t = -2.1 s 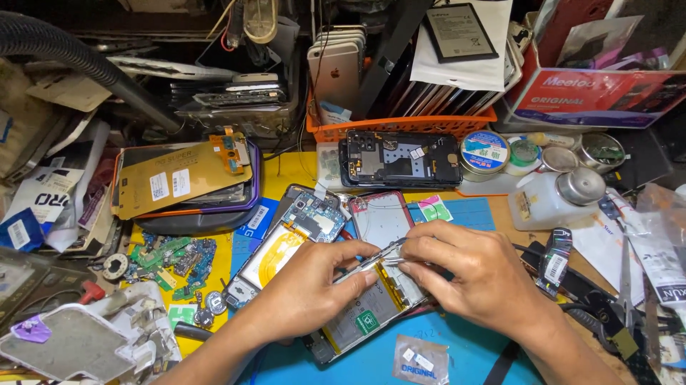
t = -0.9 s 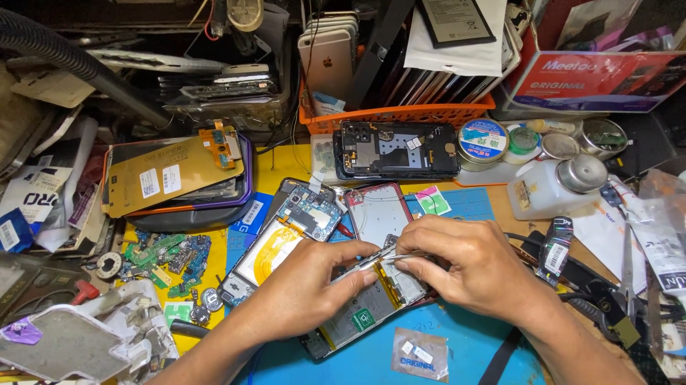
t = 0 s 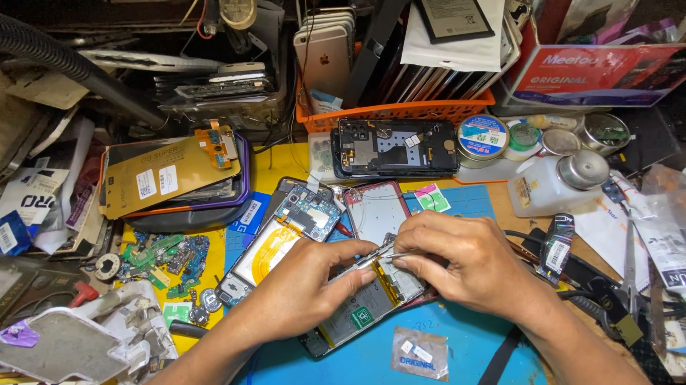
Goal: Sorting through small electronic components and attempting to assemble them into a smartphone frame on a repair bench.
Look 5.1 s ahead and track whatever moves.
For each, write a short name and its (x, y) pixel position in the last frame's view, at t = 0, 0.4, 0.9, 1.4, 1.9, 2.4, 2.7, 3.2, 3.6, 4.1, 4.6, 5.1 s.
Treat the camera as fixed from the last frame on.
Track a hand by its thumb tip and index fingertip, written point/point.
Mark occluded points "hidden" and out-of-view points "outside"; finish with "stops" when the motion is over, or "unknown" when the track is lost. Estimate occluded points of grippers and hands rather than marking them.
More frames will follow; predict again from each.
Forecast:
smartphone frame with battery: (361, 302) (361, 300) (362, 302) (360, 304) (360, 302) (365, 300) (367, 299) (367, 299) (370, 272) (356, 253) (360, 258) (367, 267)
silver tweezers: (407, 255) (406, 250) (407, 253) (406, 257) (405, 255) (408, 255) (410, 254) (418, 255) (458, 227) (468, 225) (432, 263) (428, 281)
left hand: (371, 273)/(378, 254) (370, 270)/(382, 252) (370, 272)/(379, 253) (371, 276)/(377, 255) (371, 275)/(379, 255) (373, 274)/(381, 256) (375, 275)/(383, 255) (377, 285)/(387, 259) (367, 253)/(380, 223) (326, 204)/(395, 221) (346, 228)/(360, 193) (360, 247)/(349, 193)
right hand: (394, 260)/(399, 254) (400, 252)/(403, 247) (394, 256)/(398, 249) (393, 260)/(399, 254) (393, 258)/(396, 253) (397, 253)/(404, 252) (390, 258)/(408, 251) (395, 261)/(410, 259) (431, 229)/(438, 219) (441, 219)/(445, 216) (364, 285)/(381, 246) (381, 270)/(380, 267)

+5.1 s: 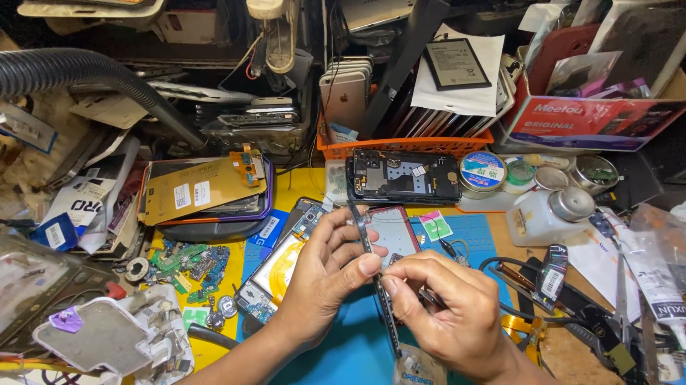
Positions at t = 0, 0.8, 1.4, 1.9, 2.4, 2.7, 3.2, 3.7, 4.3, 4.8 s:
smartphone frame with battery: (376, 278) (382, 297) (380, 302) (366, 277) (334, 258) (335, 260) (340, 260) (342, 260) (336, 258) (350, 267)
silver tweezers: (431, 297) (429, 297) (480, 273) (472, 251) (482, 251) (486, 259) stops
flat steel ruler blade: hidden hidden hidden hidden hidden hidden hidden hidden (664, 327) (648, 316)
long black flat strip: hidden hidden hidden hidden (665, 327) (665, 327) (665, 327) (665, 327) (669, 332) (625, 317)
left hand: (372, 259)/(362, 214) (373, 257)/(394, 225) (371, 258)/(399, 234) (348, 241)/(362, 213) (317, 225)/(343, 212) (319, 229)/(344, 214) (324, 234)/(347, 216) (329, 238)/(350, 216) (321, 236)/(343, 215) (333, 248)/(350, 218)
right hand: (389, 280)/(389, 278) (401, 277)/(400, 280) (442, 256)/(438, 254) (468, 259)/(467, 244) (518, 256)/(506, 241) (646, 351)/(646, 324) outside (676, 366)/(682, 356) (680, 346)/(679, 324) (657, 332)/(659, 321)

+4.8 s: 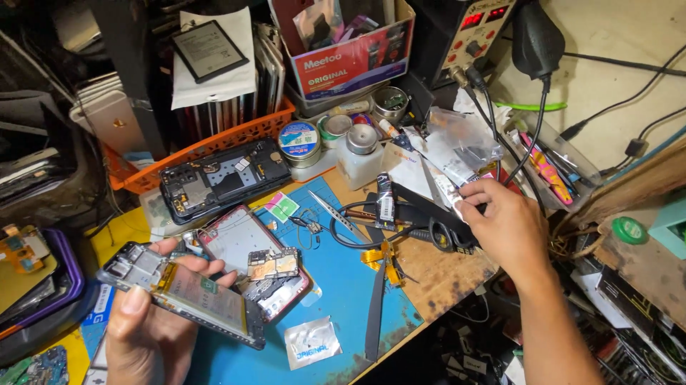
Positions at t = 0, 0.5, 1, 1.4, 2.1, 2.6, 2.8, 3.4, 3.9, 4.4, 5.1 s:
smartphone frame with battery: (187, 293) (201, 294) (195, 302) (184, 304) (178, 299) (181, 299) (182, 298) (181, 299) (174, 296) (184, 291) (187, 289)
flat steel ruler blade: (454, 197) (410, 218) (231, 293) (213, 305) (212, 311) (214, 309) (218, 307) (220, 309) (211, 310) (203, 310) (261, 277)
left hand: (143, 289)/(173, 244) (158, 283)/(177, 244) (155, 284)/(179, 243) (159, 294)/(173, 246) (161, 294)/(169, 250) (164, 292)/(170, 249) (161, 293)/(170, 246) (164, 301)/(161, 253) (163, 301)/(159, 252) (166, 290)/(166, 250) (152, 284)/(168, 239)
right hand: (462, 206)/(463, 196) (413, 219)/(408, 212) (219, 298)/(222, 295) (203, 306)/(193, 294) (200, 305)/(191, 295) (200, 302)/(189, 292) (202, 301)/(191, 292) (199, 307)/(197, 299) (198, 302)/(192, 299) (194, 299)/(182, 285) (234, 277)/(227, 267)

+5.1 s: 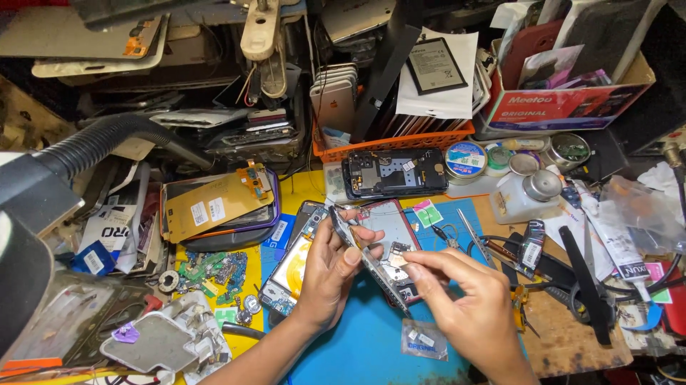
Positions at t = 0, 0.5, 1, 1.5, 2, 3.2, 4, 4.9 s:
smartphone frame with battery: (368, 262) (333, 245) (328, 244) (329, 243) (326, 240) (349, 260) (354, 265) (358, 268)
flat steel ruler blade: (448, 286) (518, 294) (528, 306) stops
left hand: (356, 251)/(355, 215) (297, 219)/(333, 196) (293, 213)/(343, 196) (292, 209)/(345, 198) (290, 208)/(334, 192) (365, 262)/(375, 235) (369, 265)/(383, 240) (369, 265)/(380, 236)
right hand: (412, 271)/(404, 259) (502, 286)/(491, 271) (402, 296)/(404, 283) (405, 256)/(404, 256) (381, 231)/(381, 231) (448, 324)/(442, 302) (446, 309)/(448, 297) (449, 299)/(445, 282)

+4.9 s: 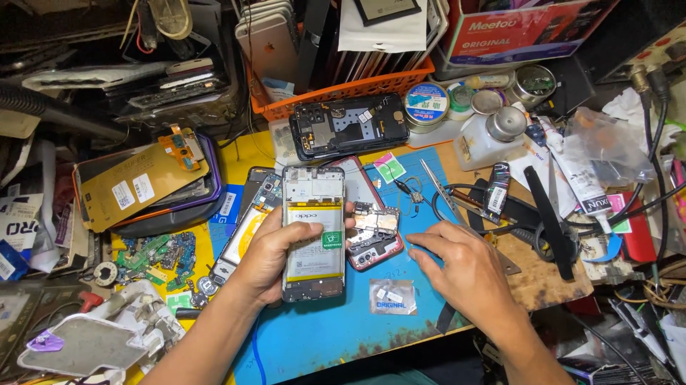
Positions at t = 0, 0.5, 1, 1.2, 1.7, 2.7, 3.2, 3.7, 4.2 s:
smartphone frame with battery: (315, 233) (326, 244) (346, 237) (349, 238) (347, 237) (348, 236) (335, 240) stops
flat steel ruler blade: (499, 255) (499, 255) hidden hidden hidden hidden hidden hidden (485, 242)
tiny yellow flex cable component: (408, 250) (408, 250) (408, 250) (408, 250) (418, 253) (423, 254) (419, 273) (397, 273) (347, 230)
left hand: (322, 230)/(335, 196) (335, 229)/(321, 189) (358, 240)/(348, 188) (366, 240)/(347, 177) (374, 237)/(348, 172) (398, 244)/(394, 218) (413, 264)/(413, 281) (403, 264)/(405, 271) (346, 226)/(355, 229)
right hand: (414, 253)/(409, 237) (425, 243)/(420, 237) (424, 237)/(422, 237) (421, 242)/(420, 244) (428, 257)/(416, 247) (425, 245)/(434, 252) (421, 270)/(426, 262) (407, 272)/(408, 258) (467, 234)/(466, 217)

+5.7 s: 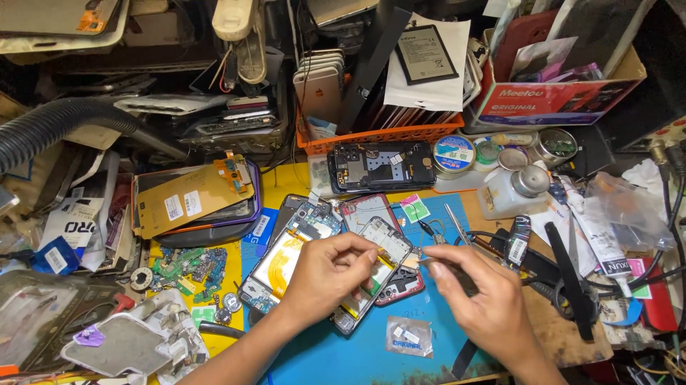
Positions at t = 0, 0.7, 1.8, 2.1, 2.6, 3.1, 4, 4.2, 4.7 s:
smartphone frame with battery: (367, 274) (359, 273) (358, 273) (358, 273) (358, 273) (367, 272) (378, 294) stops
flat steel ruler blade: (459, 275) (429, 234) (404, 260) (407, 251) (407, 253) (415, 231) (395, 219) (389, 220) (420, 218)
tiny yellow flex cable component: (381, 252) (337, 215) (369, 244) (373, 249) (372, 248) hidden hidden hidden hidden
left hand: (376, 256)/(381, 261) (329, 215)/(336, 218) (361, 247)/(368, 261) (368, 247)/(370, 257) (369, 246)/(371, 257) (383, 288)/(348, 253) (388, 328)/(376, 253) stops
right hand: (436, 269)/(429, 252) (412, 222)/(394, 221) (375, 252)/(374, 247) (381, 247)/(382, 248) (382, 249)/(382, 252) (396, 228)/(395, 232) (382, 223)/(377, 231) (378, 225)/(374, 228) (407, 214)/(394, 214)

